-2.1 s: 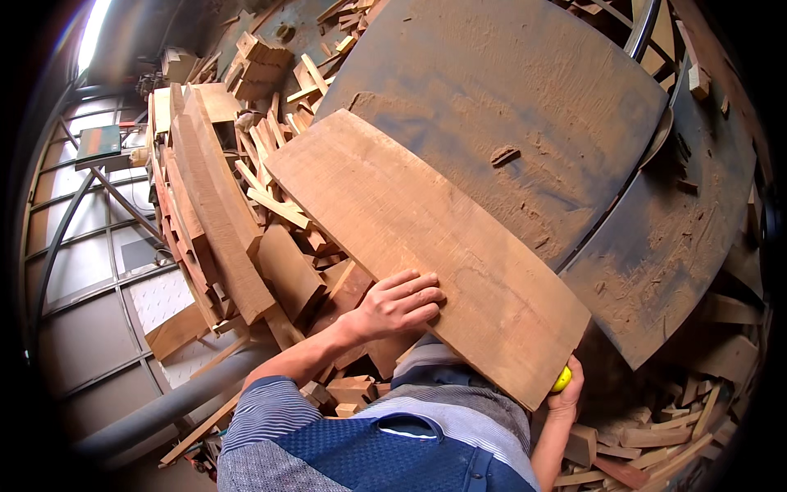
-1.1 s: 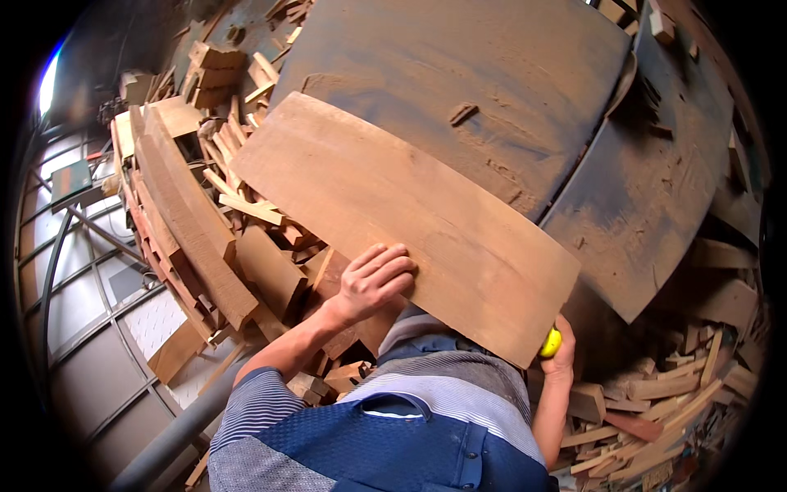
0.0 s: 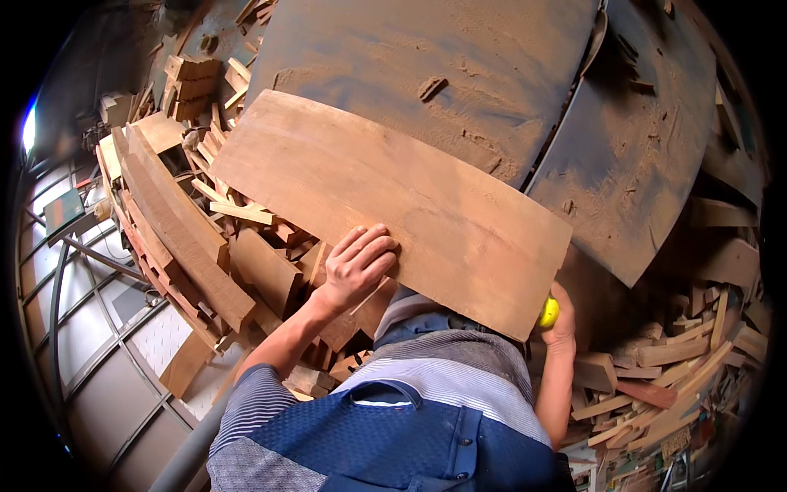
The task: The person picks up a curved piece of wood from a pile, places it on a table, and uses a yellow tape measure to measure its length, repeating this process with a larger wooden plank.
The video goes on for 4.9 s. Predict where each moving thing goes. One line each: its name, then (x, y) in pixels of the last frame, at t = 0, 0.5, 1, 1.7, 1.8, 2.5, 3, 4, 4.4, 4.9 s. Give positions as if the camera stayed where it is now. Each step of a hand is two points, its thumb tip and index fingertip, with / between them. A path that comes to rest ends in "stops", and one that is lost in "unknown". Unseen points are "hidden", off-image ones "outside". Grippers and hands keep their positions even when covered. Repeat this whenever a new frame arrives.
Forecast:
wide wooden plank: (393, 203) (401, 208) (411, 210) (433, 123) (433, 120) (449, 125) (434, 134) (408, 115) (406, 118) (417, 117)
yellow tape measure: (548, 312) (547, 312) (550, 310) (573, 251) (574, 248) (575, 249) (548, 244) (527, 283) (553, 271) (554, 264)
left hand: (386, 259)/(389, 257) (384, 257)/(389, 255) (379, 249)/(391, 242) (439, 116)/(418, 73) (443, 111)/(419, 70) (496, 82)/(457, 62) (461, 92)/(452, 65) (519, 257)/(528, 250) (475, 99)/(469, 76) (475, 95)/(460, 71)
right hand: (555, 283)/(541, 277) (553, 282)/(540, 278) (554, 283)/(544, 273) (577, 225)/(596, 206) (579, 221)/(598, 203) (579, 216)/(586, 225) (552, 216)/(577, 207) (507, 251)/(531, 205) (547, 239)/(575, 222) (551, 229)/(567, 228)

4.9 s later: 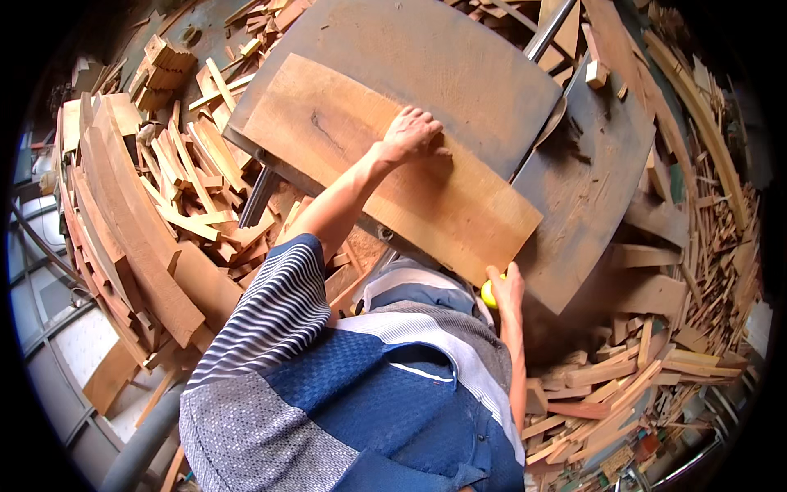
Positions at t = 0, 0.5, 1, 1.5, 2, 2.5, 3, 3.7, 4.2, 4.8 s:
yellow tape measure: (491, 294) (480, 295) (467, 287) (468, 273) (484, 273) (472, 272) (470, 262) (461, 279) (476, 291) (533, 303)
left hand: (442, 152)/(432, 130) (474, 263)/(475, 255) (457, 258)/(462, 257) (456, 258)/(459, 252) (470, 244)/(471, 241) (489, 275)/(489, 273) (463, 268)/(464, 242) (470, 269)/(461, 255) (480, 287)/(478, 278) (463, 296)/(463, 289)
right hand: (489, 266)/(501, 265) (482, 260)/(490, 240) (459, 259)/(452, 239) (454, 285)/(465, 242) (490, 259)/(486, 238) (497, 267)/(495, 264) (487, 270)/(485, 270) (481, 279)/(471, 279) (495, 293)/(488, 293) (572, 328)/(559, 326)

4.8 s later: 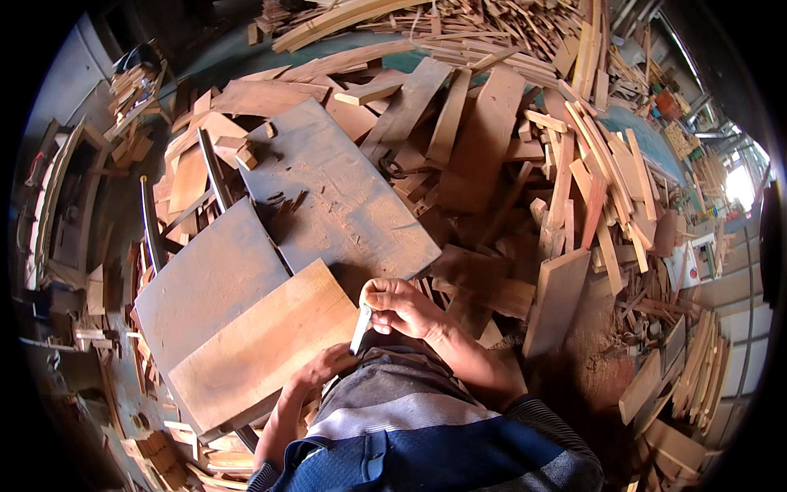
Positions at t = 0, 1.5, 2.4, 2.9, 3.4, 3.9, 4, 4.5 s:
wide wooden plank: (268, 342) (268, 342) (268, 342) (268, 342) (261, 338) (235, 306) (237, 304) (230, 299)
yellow tape measure: (366, 307) (359, 247) (359, 278) (434, 330) (405, 327) (358, 286) hidden hidden
grey sliding saw table: (215, 299) (215, 299) (215, 299) (215, 299) (213, 295) (196, 273) (197, 270) (196, 262)
left hand: (355, 360)/(357, 355) (202, 358)/(208, 366) (195, 355)/(205, 362) (301, 388)/(276, 370) (260, 372)/(257, 354) (251, 341)/(235, 316) (254, 342)/(235, 315) (250, 337)/(230, 307)
right hand: (368, 292)/(366, 303) (359, 248)/(361, 246) (356, 281)/(357, 277) (415, 318)/(409, 316) (380, 317)/(381, 297) (337, 283)/(331, 252) (337, 281)/(329, 248) (332, 275)/(319, 242)

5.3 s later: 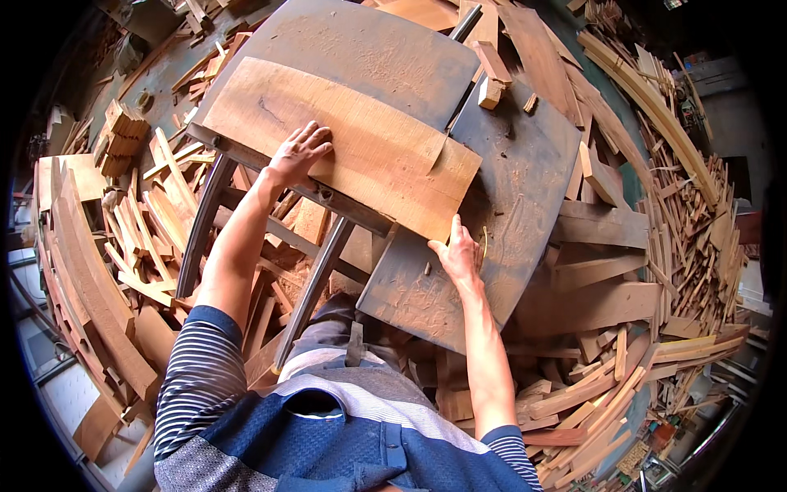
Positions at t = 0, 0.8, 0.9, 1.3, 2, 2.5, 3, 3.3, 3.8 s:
wide wooden plank: (341, 141) (347, 123) (348, 122) (351, 116) (345, 94) (344, 92) (322, 132) (301, 166) (275, 209)
yellow tape measure: hidden (456, 248) (457, 247) (462, 241) (472, 227) (469, 235) (462, 311) (456, 352) (437, 329)
short wooden offcut: hidden hidden hidden hidden (466, 156) (464, 164) (461, 261) (458, 278) (458, 274)
grey sliding saw table: (350, 80) (358, 67) (359, 66) (361, 63) (369, 48) (363, 50) (343, 77) (325, 105) (297, 142)
left hand: (310, 183)/(329, 143) (321, 167)/(341, 128) (322, 165)/(342, 126) (327, 161)/(347, 119) (337, 144)/(359, 107) (339, 142)/(361, 104) (313, 185)/(332, 149) (295, 216)/(312, 185) (278, 256)/(292, 232)
right hand: (431, 244)/(458, 214) (443, 228)/(468, 198) (444, 226)/(469, 197) (448, 219)/(474, 190) (456, 206)/(481, 178) (458, 214)/(480, 188) (455, 313)/(476, 286) (454, 321)/(481, 309) (431, 300)/(480, 293)

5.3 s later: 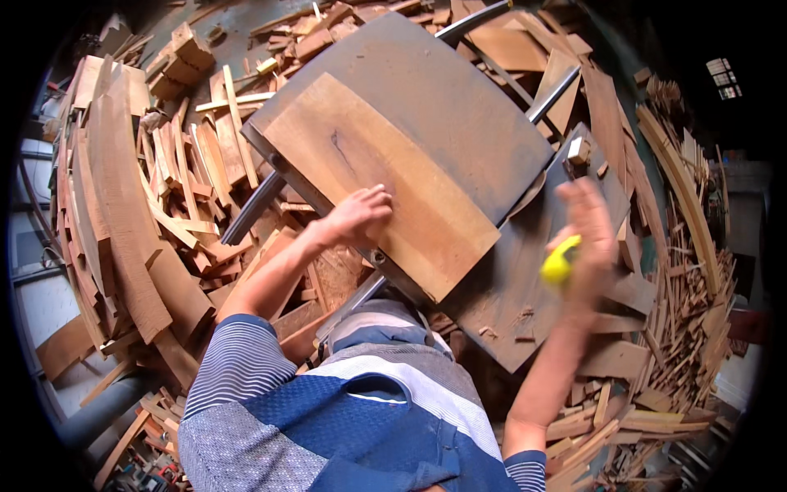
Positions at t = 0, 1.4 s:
wide wooden plank: (381, 182) (417, 207)
yellow tape measure: (561, 262) (496, 327)
left hand: (374, 237)/(387, 212) (277, 95)/(288, 92)
right hand: (574, 210)/(576, 187) (513, 305)/(519, 293)

